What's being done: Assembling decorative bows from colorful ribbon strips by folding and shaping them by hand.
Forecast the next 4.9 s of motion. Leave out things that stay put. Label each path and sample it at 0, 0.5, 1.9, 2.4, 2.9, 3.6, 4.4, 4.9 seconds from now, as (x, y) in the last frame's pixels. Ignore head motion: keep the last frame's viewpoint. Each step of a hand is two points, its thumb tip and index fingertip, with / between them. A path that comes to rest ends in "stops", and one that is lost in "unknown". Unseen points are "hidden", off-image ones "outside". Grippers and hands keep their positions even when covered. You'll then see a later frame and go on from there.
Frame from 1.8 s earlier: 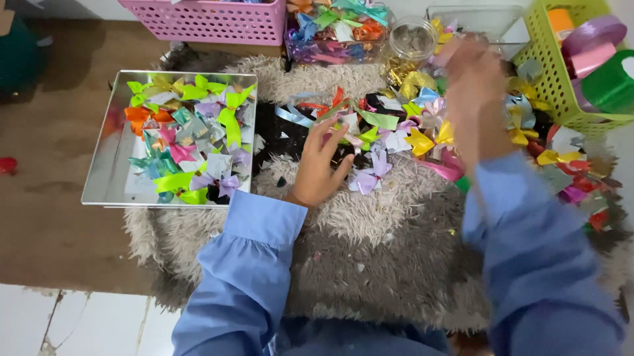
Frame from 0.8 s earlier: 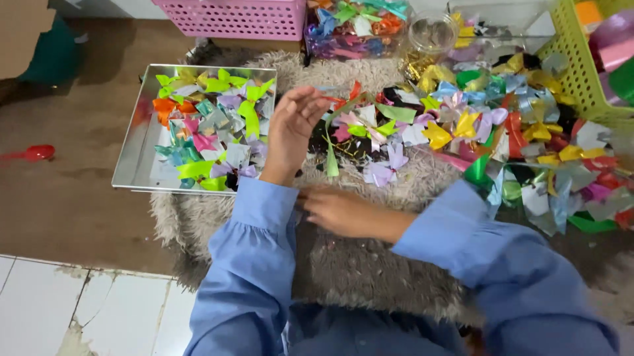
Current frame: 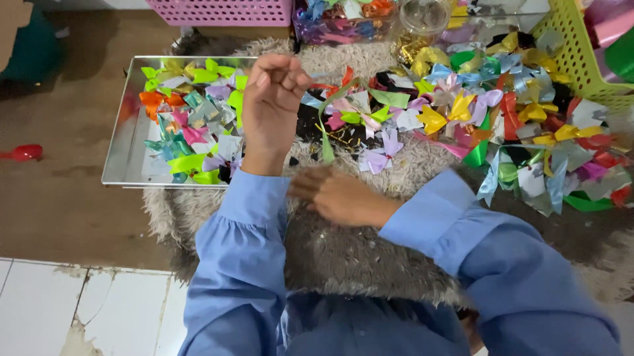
left hand: (263, 76)/(281, 62) (318, 97)/(332, 89) (356, 169)/(363, 172) (353, 165)/(363, 167) (355, 170)/(363, 170) (357, 167)/(363, 170) stops
right hand: (308, 207)/(286, 189) (327, 221)/(326, 216) (349, 207)/(358, 203) (356, 200)/(362, 197) (391, 142)/(389, 140) (482, 30)/(480, 22) outside (389, 96)/(391, 93)

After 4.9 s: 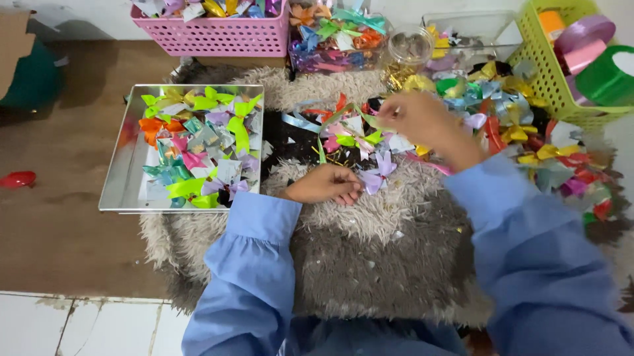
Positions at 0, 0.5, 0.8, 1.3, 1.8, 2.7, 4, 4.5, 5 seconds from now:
pale pink ribbon bow: (352, 136) (348, 136) (344, 148) (353, 145) (352, 154) (493, 85) stops
lime green bow with tag: (360, 139) (360, 139) (360, 139) (360, 139) (360, 139) (367, 146) (366, 133) (353, 139) (297, 88)
left hand: (356, 188)/(359, 189) (343, 154)/(332, 133) (334, 144)/(331, 135) (344, 152)/(338, 140) (350, 156)/(349, 145) (348, 160)/(339, 119) (357, 162)/(355, 148) (343, 145)/(342, 142) (323, 142)/(323, 129)
right hand: (382, 122)/(383, 119) (359, 146)/(356, 146) (350, 158)/(351, 142) (364, 147)/(368, 145) (355, 160)/(353, 154) (359, 154)/(361, 140) (370, 144)/(374, 140) (362, 163)/(366, 164) (313, 112)/(309, 107)

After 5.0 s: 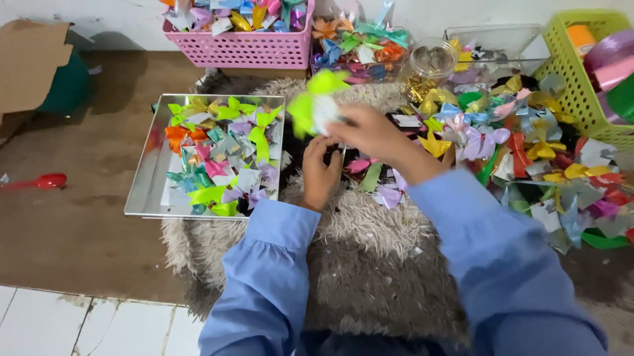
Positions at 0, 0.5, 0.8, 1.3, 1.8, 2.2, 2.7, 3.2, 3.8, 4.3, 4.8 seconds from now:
lime green bow with tag: (315, 101) (256, 128) stops
hot pink ribbon bow: (359, 165) (359, 165) (363, 160) (372, 156) (369, 159) (373, 152) (368, 155) (370, 159) (282, 109) (189, 149) (189, 149)
lavender ribbon bow: hidden hidden hidden (363, 170) (363, 170) (363, 170) (363, 170) (363, 170) (363, 170) (363, 170) (355, 134)
pale green ribbon strip: (371, 176) (371, 176) (371, 176) (371, 176) (371, 176) (371, 176) (371, 176) (371, 176) (371, 176) (368, 146) (362, 131)
left hand: (337, 153)/(339, 141) (354, 158)/(348, 142) (357, 166)/(366, 150) (375, 181)/(367, 152) (368, 175)/(363, 157) (362, 160)/(362, 158) (362, 159)/(359, 150) (355, 155)/(357, 156) (301, 138)/(281, 126) (355, 171)/(357, 161) (353, 171)/(352, 150)
right hand: (329, 124)/(325, 119) (381, 136)/(374, 135) (375, 172)/(367, 157) (373, 160)/(376, 157) (369, 164)/(372, 156) (370, 163)/(375, 156) (366, 169)/(368, 155) (370, 170)/(371, 160) (397, 139)/(389, 135) (375, 166)/(370, 163) (366, 171)/(360, 151)

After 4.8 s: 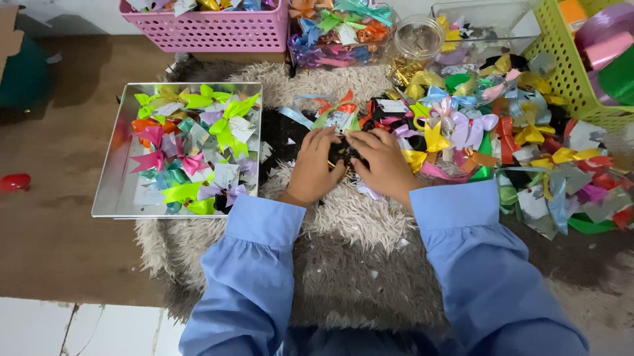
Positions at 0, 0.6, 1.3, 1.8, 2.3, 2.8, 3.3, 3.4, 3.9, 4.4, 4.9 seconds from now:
lavender ribbon bow: (340, 124) (344, 134) (355, 134) (196, 116) (174, 152) stops
black bow with tag: hidden hidden hidden hidden hidden hidden hidden hidden (344, 129) (331, 129) (243, 108)
pale green ribbon strip: (349, 119) (374, 143) (358, 106) (350, 102) (363, 122) (350, 145) (351, 144) (356, 135) (328, 137) (328, 187) (328, 187)
left hand: (341, 162)/(339, 140) (342, 147)/(321, 130) (351, 155)/(341, 131) (264, 132)/(251, 108) (352, 167)/(351, 157) (343, 147)/(337, 131) (349, 157)/(335, 130) (349, 156)/(336, 132) (346, 151)/(334, 118) (322, 136)/(322, 136) (253, 126)/(255, 117)
right hand: (354, 161)/(347, 140) (359, 153)/(360, 136) (367, 142)/(370, 136) (376, 131)/(374, 123) (369, 136)/(367, 127) (354, 151)/(358, 144) (363, 137)/(373, 130) (372, 133)/(382, 126) (364, 148)/(363, 130) (369, 140)/(381, 123) (378, 132)/(389, 118)

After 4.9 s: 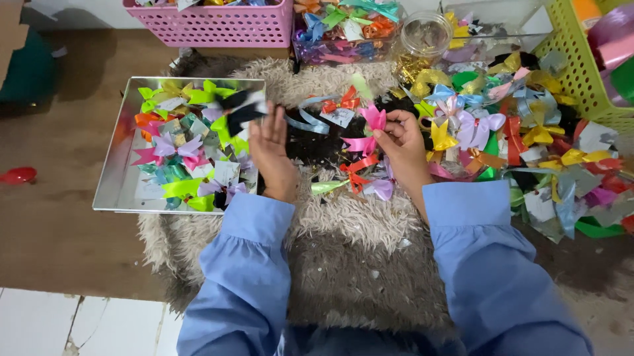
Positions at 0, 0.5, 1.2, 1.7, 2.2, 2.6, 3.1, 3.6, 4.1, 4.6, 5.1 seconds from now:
black bow with tag: (244, 107) (248, 144) stops
hot pink ribbon bow: (369, 132) (357, 140) (362, 124) (346, 148) (340, 149) (340, 145) (336, 147) (327, 142) (321, 147) (320, 145) (326, 142)
pale green ribbon strip: (328, 186) (384, 148) (380, 144) (401, 119) (379, 142) (389, 126) (375, 130) hidden hidden hidden hidden
bunch of assorted ribbon bows: (524, 146) (524, 146) (524, 146) (524, 146) (524, 146) (525, 152) (474, 127) (422, 157) (391, 145) (378, 177) (378, 177)
green satin ribbon trailing from a spool: (488, 168) (488, 168) (488, 168) (488, 168) (488, 168) (488, 168) (488, 168) (488, 168) (488, 168) (432, 129) (435, 125)
left hand: (253, 124)/(255, 116) (354, 156)/(343, 126) (246, 127)/(212, 122) (357, 158)/(353, 139) (343, 146)/(338, 139) (340, 144)/(338, 137) (338, 143)/(333, 136) (327, 137)/(322, 133) (316, 143)/(309, 140) (315, 139)/(312, 139) (323, 137)/(318, 138)
right hand: (378, 132)/(390, 118) (366, 144)/(369, 132) (368, 140)/(373, 124) (362, 152)/(362, 142) (378, 137)/(375, 128) (526, 157)/(559, 124) (408, 163)/(441, 120) (485, 116)/(495, 114) (359, 145)/(374, 109) (418, 136)/(427, 111) (369, 148)/(368, 124)

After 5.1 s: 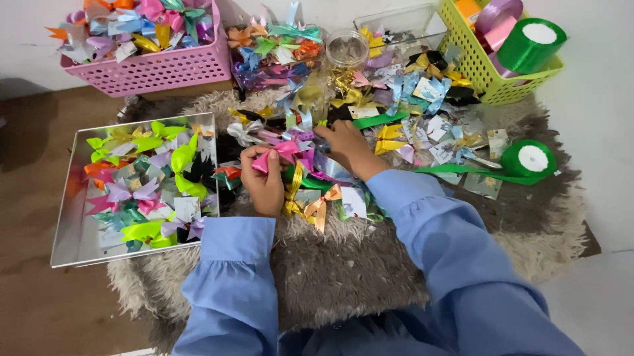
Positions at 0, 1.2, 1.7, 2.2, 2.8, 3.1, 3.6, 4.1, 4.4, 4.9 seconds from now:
hot pink ribbon bow: (275, 154) (273, 151) (279, 149) (276, 153) (280, 152) (281, 155) (276, 155) (274, 123) (286, 68) (322, 74)
green satin ribbon trailing from a spool: (374, 122) (376, 121) (353, 136) (349, 139) (343, 140) (333, 158) (334, 153) (370, 148) stops
small gray card: hidden (360, 102) (334, 130) (332, 138) (330, 131) (317, 164) (321, 163) (370, 61) (343, 26) (332, 94)
left hand: (271, 150)/(267, 152) (269, 148)/(263, 148) (269, 150)/(263, 148) (271, 150)/(266, 148) (282, 153)/(271, 146) (281, 153)/(270, 147) (268, 152)/(256, 140) (259, 132)/(257, 115) (257, 77)/(260, 62) (323, 91)/(318, 75)
right hand: (324, 154)/(318, 133) (361, 105)/(369, 109) (346, 118)/(353, 118) (333, 128)/(336, 123) (330, 120)/(330, 122) (315, 148)/(318, 143) (323, 153)/(320, 146) (377, 129)/(369, 68) (354, 46)/(343, 40) (326, 83)/(334, 78)

